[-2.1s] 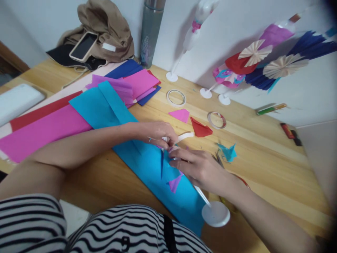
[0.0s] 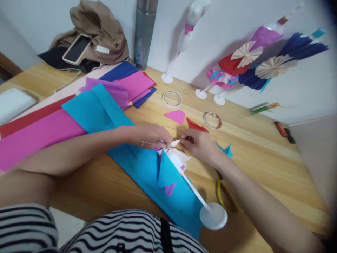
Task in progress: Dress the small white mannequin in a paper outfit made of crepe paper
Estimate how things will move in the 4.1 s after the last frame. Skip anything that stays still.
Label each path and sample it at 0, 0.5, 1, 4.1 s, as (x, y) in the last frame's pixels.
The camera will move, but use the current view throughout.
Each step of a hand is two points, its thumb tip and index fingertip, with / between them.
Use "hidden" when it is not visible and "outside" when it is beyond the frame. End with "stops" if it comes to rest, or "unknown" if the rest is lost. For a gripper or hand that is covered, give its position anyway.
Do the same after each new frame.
red crepe paper piece: (196, 126) (196, 126) (196, 126) (203, 154)
right hand: (183, 140)/(183, 144) (186, 135)/(186, 138) (187, 134)/(189, 138) (200, 140)/(203, 142)

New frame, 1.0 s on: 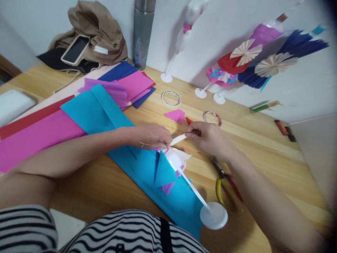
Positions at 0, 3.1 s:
red crepe paper piece: (189, 122) (203, 154)
right hand: (187, 133)/(188, 138) (199, 140)/(203, 142)

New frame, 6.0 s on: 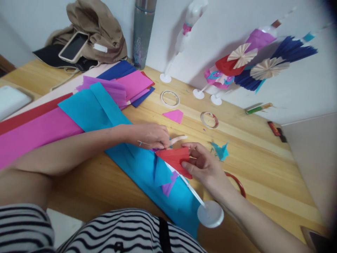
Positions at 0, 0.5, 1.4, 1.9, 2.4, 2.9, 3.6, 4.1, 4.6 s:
red crepe paper piece: (176, 159) (196, 148) (191, 150) (189, 150) (189, 147) (188, 147) (188, 153) (187, 187) (191, 143)
right hand: (179, 161)/(181, 150) (198, 150)/(198, 143) (191, 146)/(192, 147) (186, 147)/(186, 146) (186, 143)/(186, 143) (187, 142)/(186, 142) (194, 159)/(187, 151) (200, 191)/(197, 194) (192, 142)/(192, 141)

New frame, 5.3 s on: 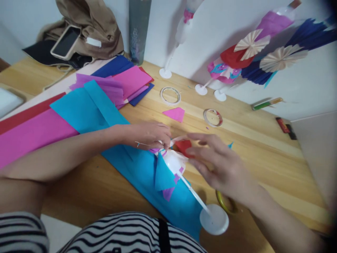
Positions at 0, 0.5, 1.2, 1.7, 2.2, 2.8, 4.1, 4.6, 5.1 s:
small white mannequin with purple paper skirt: (172, 162) (168, 168) (171, 164) stops
teal crepe paper skirt piece: (164, 175) (175, 167) (188, 151) (203, 172) (192, 163) (189, 170) (189, 157) (193, 157) (183, 154)
left hand: (165, 146)/(165, 153) (163, 146)/(162, 154) (163, 147)/(162, 152) (162, 146)/(163, 153) (164, 151)/(160, 154) (160, 153)/(160, 155) (157, 154)/(162, 153) (158, 156)/(164, 148) (161, 152)/(172, 142)
right hand: (190, 156)/(182, 154) (178, 163)/(175, 166) (187, 152)/(187, 150) (218, 165)/(201, 167) (190, 149)/(187, 156) (186, 160)/(184, 161) (181, 146)/(181, 146) (186, 147)/(186, 148) (176, 148)/(174, 152)

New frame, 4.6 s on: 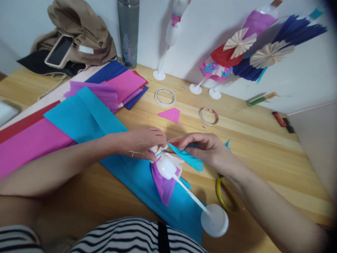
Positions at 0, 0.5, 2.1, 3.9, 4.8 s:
red crepe paper piece: (175, 145) (175, 145) (175, 145) (175, 145) (183, 145)
teal crepe paper skirt piece: (188, 158) (179, 156) (170, 164) hidden (175, 167)
white tape strip: hidden hidden (173, 140) hidden (166, 146)
left hand: (155, 159)/(161, 151) (158, 154)/(168, 144) (156, 155)/(179, 139) unknown
right hand: (181, 149)/(181, 150) (172, 150)/(170, 154) (178, 162)/(160, 167) (193, 147)/(180, 140) (195, 145)/(189, 147)

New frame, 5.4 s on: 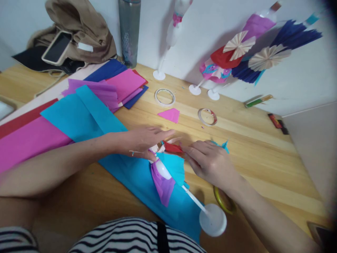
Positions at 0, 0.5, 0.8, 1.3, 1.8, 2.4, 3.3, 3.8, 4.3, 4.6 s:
white tape strip: (168, 144) (171, 142) (164, 147) (170, 143) (175, 139) stops
left hand: (157, 161)/(177, 136) (158, 160)/(178, 140) (156, 160)/(178, 140) (157, 161)/(178, 142) (154, 160)/(167, 149) (154, 159)/(161, 153) (156, 160)/(158, 155) stops
right hand: (188, 151)/(182, 152) (186, 156)/(178, 158) (192, 149)/(183, 149) (183, 155)/(173, 155) (182, 156)/(172, 155) (180, 163)/(170, 158) (180, 172)/(169, 154) (175, 174)/(165, 161) (165, 176)/(156, 161) (167, 174)/(159, 161)

